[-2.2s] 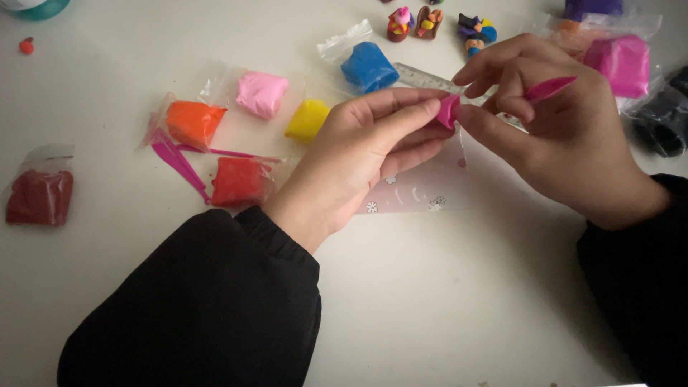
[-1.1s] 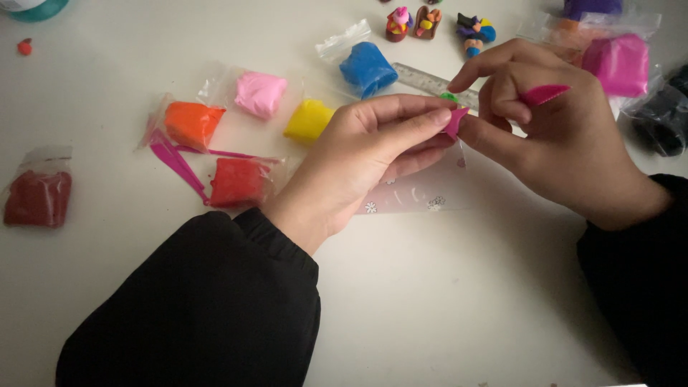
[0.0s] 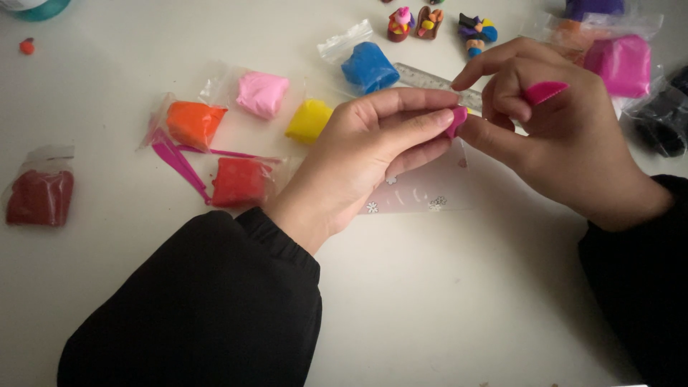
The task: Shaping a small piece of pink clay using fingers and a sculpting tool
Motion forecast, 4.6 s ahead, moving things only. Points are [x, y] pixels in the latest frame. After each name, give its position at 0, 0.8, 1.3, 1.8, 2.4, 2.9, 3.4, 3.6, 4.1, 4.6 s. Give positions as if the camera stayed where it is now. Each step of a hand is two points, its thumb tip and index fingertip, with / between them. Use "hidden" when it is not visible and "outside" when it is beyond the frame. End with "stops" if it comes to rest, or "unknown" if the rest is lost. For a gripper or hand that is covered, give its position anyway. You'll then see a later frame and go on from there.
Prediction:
small pink clay piece: [457, 120] [456, 118] [454, 120] [447, 120] [414, 110] [402, 102] [414, 115] [425, 123] [427, 123] [432, 126]
pink plastic sculpting tool: [532, 95] [533, 92] [531, 93] [528, 99] [526, 44] [428, 169] [436, 166] stops
left hand: [443, 121]/[455, 100] [448, 122]/[458, 87] [442, 116]/[451, 99] [441, 110]/[448, 106] [397, 89]/[419, 91] [383, 91]/[411, 77] [407, 124]/[428, 95] [421, 128]/[437, 94] [425, 129]/[438, 96] [431, 129]/[439, 92]
right hand: [457, 115]/[527, 132] [458, 114]/[528, 131] [453, 114]/[523, 131] [453, 117]/[513, 135] [529, 61]/[490, 99] [433, 172]/[429, 169] [454, 117]/[454, 109] [451, 126]/[446, 118] [452, 116]/[440, 125] [445, 120]/[447, 129]

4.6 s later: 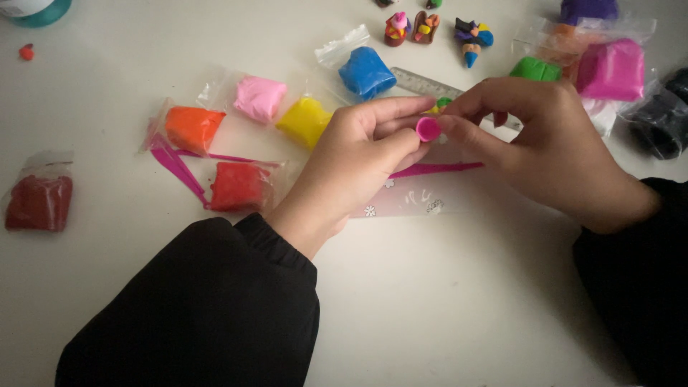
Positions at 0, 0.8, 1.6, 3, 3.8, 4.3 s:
left hand: [429, 132]/[436, 96] [435, 135]/[420, 163] [433, 138]/[414, 167] [424, 131]/[397, 158] [429, 141]/[399, 169] [431, 139]/[405, 166]

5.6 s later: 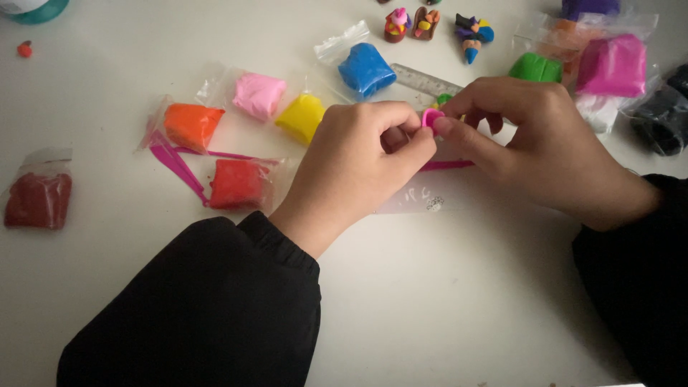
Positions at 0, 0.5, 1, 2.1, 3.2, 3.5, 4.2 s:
small pink clay piece: [431, 119] [434, 120] [429, 118] [434, 125] [443, 122] [445, 121] [446, 111]
left hand: [428, 135]/[414, 153] [445, 138]/[419, 168] [425, 134]/[402, 156] [439, 134]/[409, 162] [439, 140]/[421, 167] [446, 139]/[423, 165] [441, 113]/[394, 151]
right hand: [435, 124]/[440, 130] [441, 122]/[441, 131] [436, 125]/[438, 132] [441, 121]/[446, 123] [455, 106]/[455, 115] [459, 97]/[450, 117] [448, 111]/[453, 116]

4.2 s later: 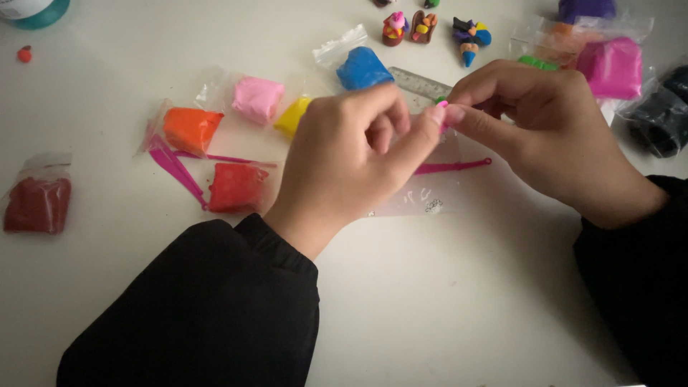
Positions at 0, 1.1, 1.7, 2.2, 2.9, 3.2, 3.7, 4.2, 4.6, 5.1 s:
left hand: [437, 116]/[391, 153] [426, 119]/[413, 134] [430, 113]/[412, 132] [436, 107]/[422, 138] [427, 106]/[413, 136] [427, 97]/[412, 127] [423, 99]/[412, 128] [429, 103]/[413, 131] [433, 110]/[414, 136] [432, 109]/[414, 137]
right hand: [445, 114]/[450, 119] [448, 110]/[441, 131] [454, 109]/[448, 150] [446, 122]/[439, 137] [458, 109]/[451, 128] [474, 86]/[483, 96] [444, 115]/[460, 103] [460, 103]/[455, 106] [457, 108]/[458, 110] [454, 111]/[453, 116]

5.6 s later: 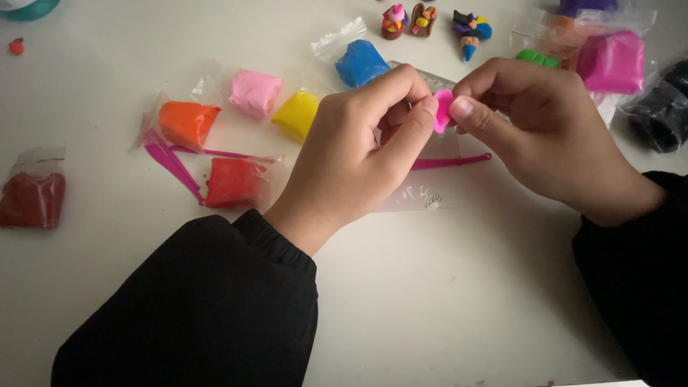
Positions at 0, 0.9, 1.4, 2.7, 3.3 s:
left hand: [433, 105]/[412, 133] [432, 107]/[415, 134] [432, 108]/[415, 136] [435, 125]/[413, 143] [452, 132]/[416, 150]
right hand: [453, 106]/[453, 116] [452, 104]/[449, 117] [453, 106]/[452, 113] [455, 101]/[451, 107] [452, 108]/[450, 102]

